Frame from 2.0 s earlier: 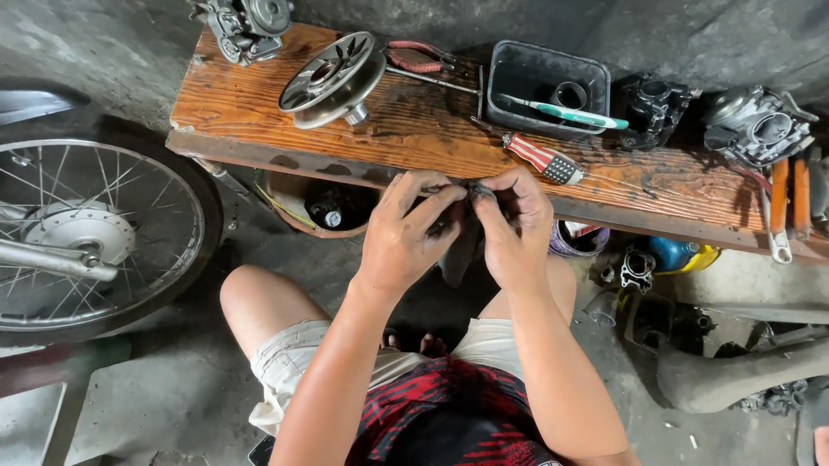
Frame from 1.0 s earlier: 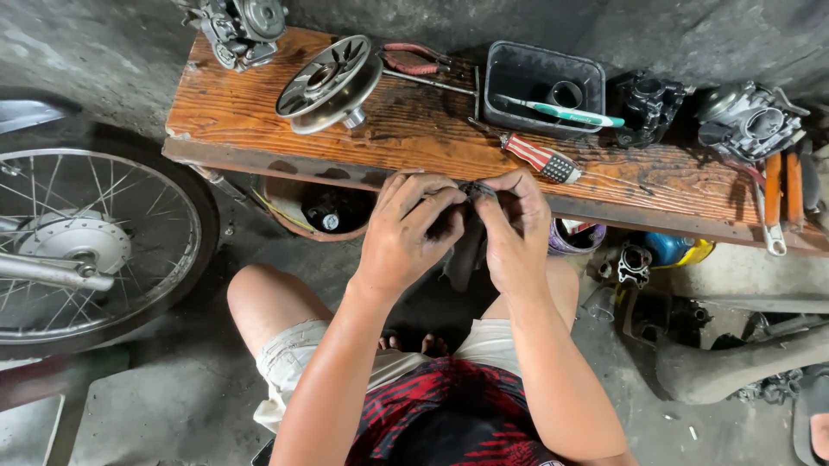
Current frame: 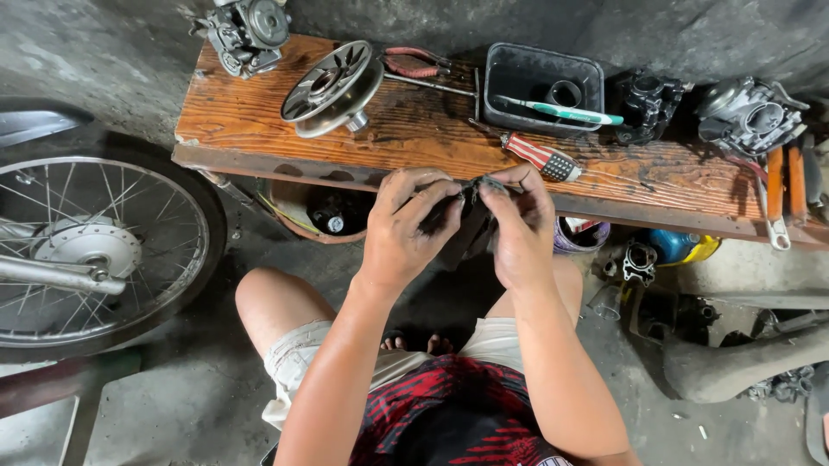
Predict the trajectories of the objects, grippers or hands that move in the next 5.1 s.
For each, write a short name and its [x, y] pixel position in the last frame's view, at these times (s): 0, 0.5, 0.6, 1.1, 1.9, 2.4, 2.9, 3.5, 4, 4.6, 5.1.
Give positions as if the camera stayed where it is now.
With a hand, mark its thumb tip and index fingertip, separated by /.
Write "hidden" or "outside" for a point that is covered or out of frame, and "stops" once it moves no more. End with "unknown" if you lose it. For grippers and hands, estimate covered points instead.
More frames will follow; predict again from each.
grey rag: [470, 227] [472, 235] [474, 226] [469, 207] [365, 25] [393, 52] stops
small metal pin: [462, 189] [463, 199] [461, 201] [448, 208] [343, 179] [360, 177] [394, 168] [400, 138] stops
round metal pulley assembly: [333, 88] [333, 88] [333, 88] [333, 88] [333, 88] [333, 88] [333, 88] [332, 86] [327, 97] [338, 96] [351, 95]
left hand: [456, 195]/[458, 188] [463, 200]/[461, 191] [459, 200]/[460, 189] [446, 205]/[444, 198] [347, 192]/[341, 182] [353, 180]/[352, 173] [388, 168]/[389, 163] [355, 108]/[344, 69] [335, 125]/[317, 72] [334, 126]/[329, 93] [335, 110]/[333, 98]
right hand: [483, 190]/[490, 184] [480, 189]/[495, 187] [465, 201]/[484, 195] [483, 183]/[492, 174] [385, 58]/[372, 34] [374, 161]/[371, 171] [399, 163]/[400, 165] [405, 143]/[411, 141] [401, 139]/[406, 136] [399, 142]/[403, 135] [395, 147]/[398, 139]

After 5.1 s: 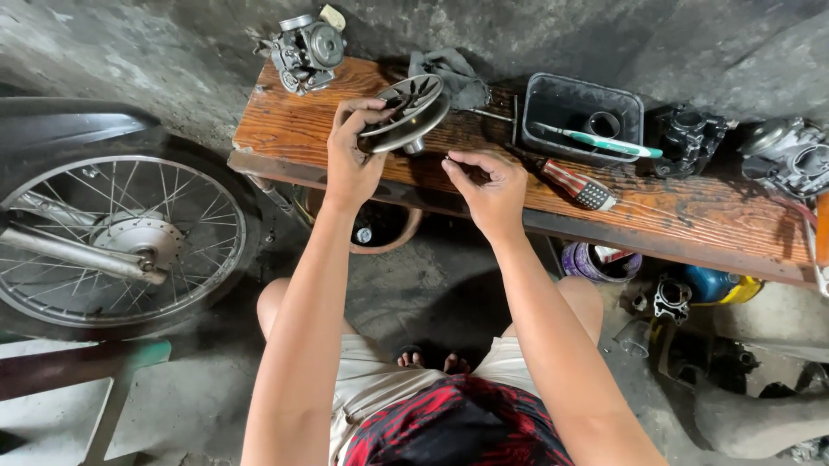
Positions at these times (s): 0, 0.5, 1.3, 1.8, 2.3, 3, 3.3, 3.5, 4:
right hand: [445, 165]/[449, 157] [409, 144]/[413, 141] [409, 138]/[408, 137] [408, 138]/[417, 144] [406, 140]/[422, 138] [422, 136]/[426, 130] [419, 138]/[424, 127] [437, 143]/[430, 132] [441, 145]/[435, 142]

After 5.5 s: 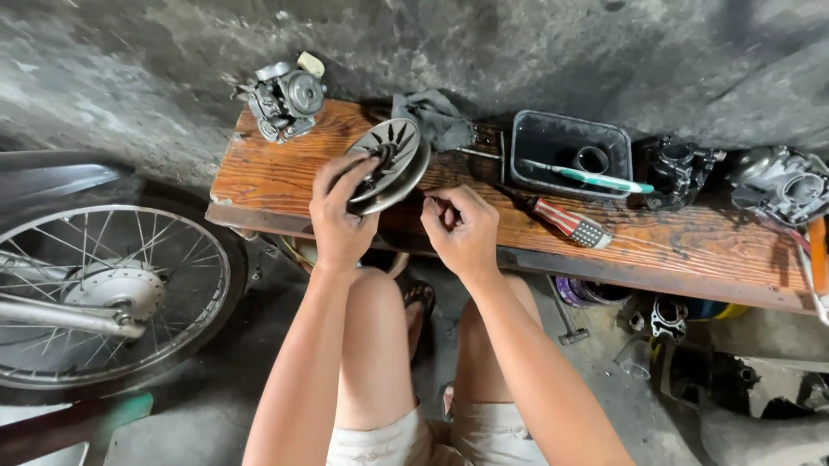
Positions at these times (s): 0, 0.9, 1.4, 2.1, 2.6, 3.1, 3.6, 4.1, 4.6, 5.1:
round metal pulley assembly: [385, 166] [386, 175] [389, 182] [428, 159] stops
green and white toothbrush: [588, 177] [588, 177] [588, 177] [588, 177] [633, 179] [641, 153] [639, 162] [656, 170] [697, 166] [659, 172]
black flanged metal sleeve: [591, 160] [591, 160] [591, 160] [591, 160] [599, 142] [609, 119] [607, 107] [594, 115] [593, 126] [595, 135]
left hand: [377, 186]/[377, 160] [344, 149]/[349, 143] [342, 167]/[346, 165] [605, 158]/[610, 132] [623, 167]/[596, 147] [616, 138]/[606, 98] [620, 127]/[604, 90] [598, 143]/[605, 87] [591, 150]/[596, 107] [585, 160]/[607, 115]
right hand: [431, 195]/[427, 196] [412, 204]/[426, 169] [410, 203]/[413, 182] [701, 144]/[695, 133] [656, 173]/[666, 178] [671, 147]/[700, 128] [661, 146]/[645, 147] [672, 156]/[685, 163] [744, 152]/[722, 161] [706, 158]/[680, 167]

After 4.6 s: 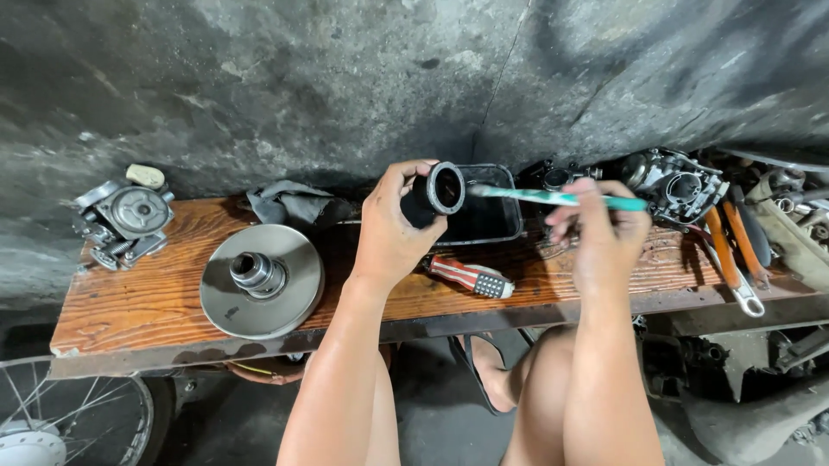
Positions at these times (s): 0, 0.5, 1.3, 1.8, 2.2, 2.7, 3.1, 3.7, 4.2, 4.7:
green and white toothbrush: [554, 197] [525, 210] [538, 202] [527, 221] [543, 193] [520, 179] [509, 187] [532, 190] [520, 179] [552, 202]
black flanged metal sleeve: [435, 192] [442, 198] [446, 198] [432, 190] [432, 180] [443, 180] [444, 181] [423, 166] [451, 181] [446, 171]
left hand: [442, 214]/[428, 176] [442, 224]/[442, 180] [450, 223]/[446, 179] [430, 203]/[432, 174] [422, 180]/[433, 160] [400, 167]/[449, 188] [405, 167]/[454, 187] [373, 164]/[434, 177] [413, 170]/[452, 164] [450, 181]/[437, 141]
right hand: [584, 178]/[571, 189] [553, 193]/[538, 204] [562, 186]/[560, 196] [537, 204]/[538, 215] [593, 186]/[579, 191] [568, 182]/[551, 185] [555, 191]/[542, 193] [573, 190]/[569, 195] [561, 185]/[552, 190] [588, 192]/[582, 202]

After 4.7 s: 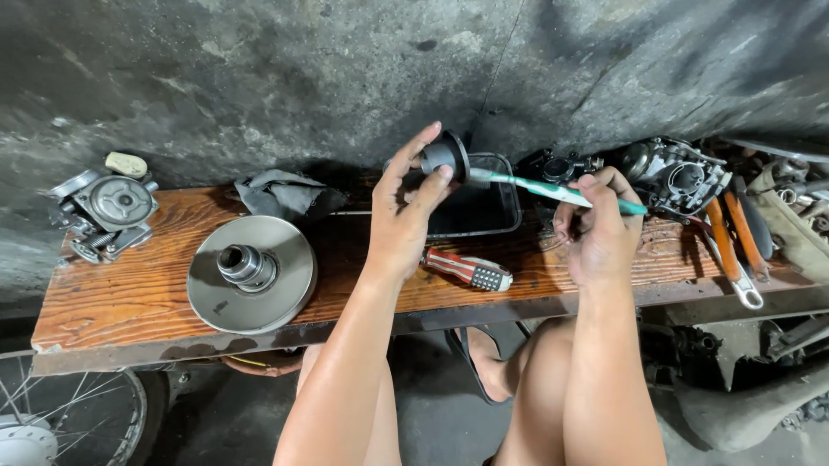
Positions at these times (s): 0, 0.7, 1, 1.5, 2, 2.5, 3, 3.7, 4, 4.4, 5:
green and white toothbrush: [552, 190] [568, 182] [541, 179] [546, 181] [545, 179] [541, 178] [538, 182] [537, 196] [526, 195] [533, 214] [503, 210]
black flanged metal sleeve: [444, 157] [441, 163] [451, 171] [444, 158] [447, 163] [451, 165] [451, 174] [449, 161] [451, 164] [465, 176] [492, 190]
left hand: [449, 167]/[435, 125] [463, 184]/[438, 138] [475, 192]/[447, 149] [467, 182]/[424, 132] [440, 167]/[427, 134] [437, 169]/[428, 141] [443, 171]/[421, 125] [456, 176]/[425, 131] [462, 182]/[443, 141] [473, 196]/[461, 157] [473, 231]/[493, 183]
right hand: [591, 179]/[585, 190] [612, 173]/[601, 181] [578, 177]/[570, 180] [580, 179]/[576, 181] [583, 180]/[577, 181] [576, 179]/[570, 181] [573, 181]/[569, 181] [560, 188]/[555, 188] [531, 190]/[543, 173] [560, 178]/[572, 176] [482, 215]/[503, 174]

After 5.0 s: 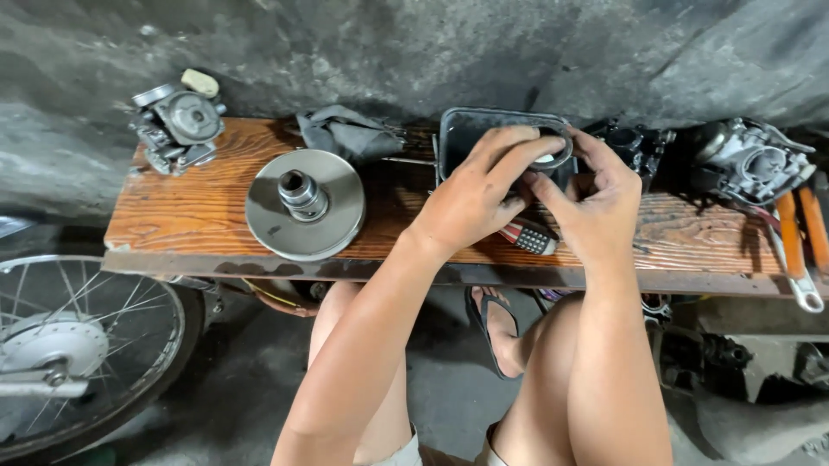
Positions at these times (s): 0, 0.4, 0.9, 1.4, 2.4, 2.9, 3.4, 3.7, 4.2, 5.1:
grey rag: [346, 135] [373, 138] [338, 137] [363, 108] [552, 125] [545, 123] [538, 123] [533, 128] [511, 168] [555, 136]
green and white toothbrush: [560, 170] [540, 164] stops
black flanged metal sleeve: [548, 149] [534, 131] [514, 132] [523, 132] [554, 154] [553, 162] [547, 152] [548, 163] [548, 154] [504, 163]
left hand: [519, 189]/[555, 137] [374, 154]/[344, 104] [302, 138]/[312, 111] [322, 93]/[338, 67] [527, 164]/[538, 116] [520, 162]/[532, 120] [516, 159]/[523, 117] [506, 148]/[531, 130] [569, 208]/[535, 119] [482, 169]/[512, 126]
right hand: [532, 174]/[561, 134] [526, 162]/[552, 124] [505, 163]/[533, 122] [512, 163]/[539, 122] [534, 177]/[575, 121] [525, 177]/[556, 136] [525, 174]/[542, 140] [532, 192]/[559, 157] [544, 199]/[575, 145] [532, 155]/[538, 152]

